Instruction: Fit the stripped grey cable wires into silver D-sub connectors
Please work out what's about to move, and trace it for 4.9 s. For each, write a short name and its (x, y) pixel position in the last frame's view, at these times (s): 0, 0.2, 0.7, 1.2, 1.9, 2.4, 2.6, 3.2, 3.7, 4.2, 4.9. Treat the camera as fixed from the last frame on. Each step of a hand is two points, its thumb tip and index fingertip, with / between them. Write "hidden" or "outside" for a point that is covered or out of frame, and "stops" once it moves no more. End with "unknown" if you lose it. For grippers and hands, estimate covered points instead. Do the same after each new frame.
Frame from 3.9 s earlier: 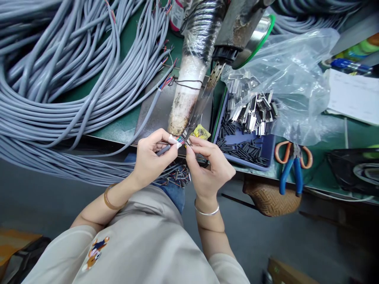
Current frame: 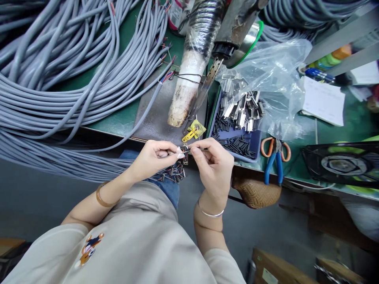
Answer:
grey cable with stripped wires: (167, 154) (167, 154) (166, 153) (166, 153) (165, 151) (166, 142) (166, 141) (166, 141) (166, 140) (166, 144) (158, 158)
silver D-sub connector: (185, 150) (184, 149) (181, 145) (183, 148) (182, 143) (182, 135) (184, 133) (186, 132) (185, 130) (184, 133) hidden
left hand: (183, 160)/(181, 159) (183, 159)/(180, 159) (177, 160)/(176, 148) (175, 158)/(175, 152) (185, 153)/(171, 153) (182, 140)/(170, 141) (180, 137)/(172, 139) (179, 135)/(173, 139) (179, 134)/(173, 138) (178, 140)/(174, 143) (172, 158)/(173, 158)
right hand: (192, 146)/(188, 151) (196, 143)/(192, 151) (180, 152)/(181, 159) (185, 152)/(191, 143) (202, 149)/(196, 141) (186, 145)/(189, 149) (188, 142)/(191, 146) (186, 141)/(187, 143) (186, 138)/(185, 139) (188, 142)/(188, 143) unknown

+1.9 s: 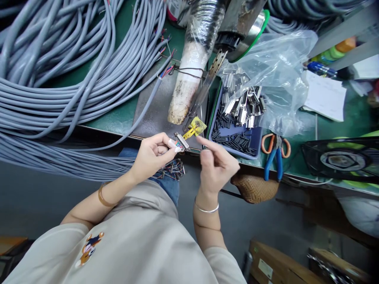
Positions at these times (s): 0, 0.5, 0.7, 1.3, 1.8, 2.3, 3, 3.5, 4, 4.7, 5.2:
grey cable with stripped wires: (166, 149) (166, 140) (166, 139) (166, 139) (166, 138) (166, 142) (158, 156) hidden hidden hidden hidden
silver D-sub connector: (182, 141) (183, 133) (185, 131) (187, 130) (186, 128) (185, 131) hidden hidden hidden hidden hidden
grey cable with stripped wires: (159, 82) (159, 82) (159, 82) (159, 82) (159, 82) (159, 82) (159, 82) (153, 122) (164, 153) (163, 148) (166, 150)
left hand: (185, 151)/(171, 151) (182, 138)/(171, 139) (181, 135)/(172, 137) (180, 133)/(173, 137) (179, 131)/(174, 136) (178, 138)/(174, 141) (173, 157)/(174, 157) (163, 127)/(160, 121) (177, 159)/(174, 155) (177, 153)/(173, 149) (179, 156)/(178, 149)
right hand: (203, 147)/(197, 139) (187, 143)/(189, 147) (189, 140)/(191, 144) (186, 139)/(188, 141) (187, 136)/(186, 137) (188, 140)/(189, 141) unknown

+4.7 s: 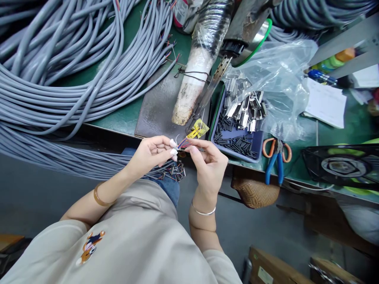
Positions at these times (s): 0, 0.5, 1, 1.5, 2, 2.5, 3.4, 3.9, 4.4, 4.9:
grey cable with stripped wires: (166, 148) (168, 150) (169, 154) (170, 156) (170, 155) (171, 153) (167, 187) (156, 144) (167, 143) (170, 145)
silver D-sub connector: hidden hidden hidden hidden hidden hidden hidden hidden (251, 144) (212, 146)
left hand: (181, 152)/(176, 149) (182, 156)/(181, 149) (182, 159)/(183, 152) (179, 157)/(181, 156) (181, 158)/(180, 154) (190, 158)/(177, 154) (187, 200)/(186, 205) (174, 145)/(164, 144) (186, 146)/(173, 144) (189, 148)/(175, 148)
right hand: (189, 147)/(187, 142) (195, 147)/(191, 148) (187, 148)/(185, 151) (189, 151)/(188, 154) (188, 155)/(184, 158) (193, 151)/(192, 156) (237, 154)/(235, 148) (243, 121)/(240, 121) (257, 143)/(267, 153) (213, 150)/(215, 158)

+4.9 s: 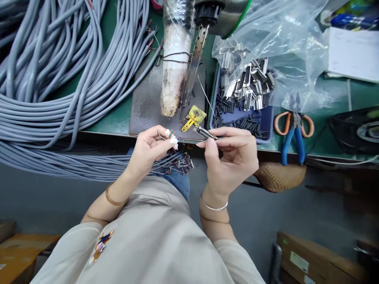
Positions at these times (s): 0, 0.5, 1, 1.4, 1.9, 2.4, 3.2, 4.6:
silver D-sub connector: (205, 134) (188, 139) (184, 129) (185, 126) (186, 125) (185, 126) (183, 126) (186, 125)
left hand: (181, 140)/(169, 142) (185, 146)/(171, 144) (180, 134)/(168, 137) (182, 131)/(169, 133) (183, 127)/(171, 133) (181, 131)/(171, 135) (179, 129)/(171, 135) (182, 127)/(174, 134)
right hand: (208, 138)/(211, 146) (192, 145)/(195, 147) (186, 140)/(188, 143) (185, 135)/(187, 139) (186, 131)/(187, 134) (186, 135)/(187, 139) (185, 135)/(188, 140) (184, 131)/(187, 135)

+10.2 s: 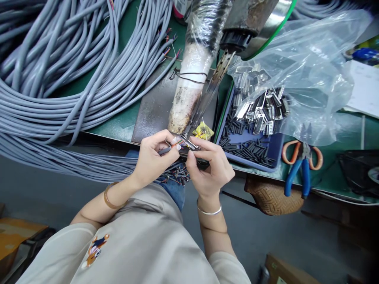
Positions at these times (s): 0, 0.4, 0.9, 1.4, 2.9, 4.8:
silver D-sub connector: (189, 143) (187, 143) (187, 142) (189, 140) (185, 144) (185, 154)
left hand: (184, 147)/(175, 151) (187, 150)/(177, 150) (182, 145)/(174, 149) (182, 145)/(177, 150) (186, 153)/(177, 152) (168, 162)/(168, 159)
right hand: (188, 151)/(190, 156) (191, 150)/(192, 153) (186, 148)/(190, 155) (186, 147)/(189, 155) (191, 155)/(192, 156) (230, 190)/(253, 185)

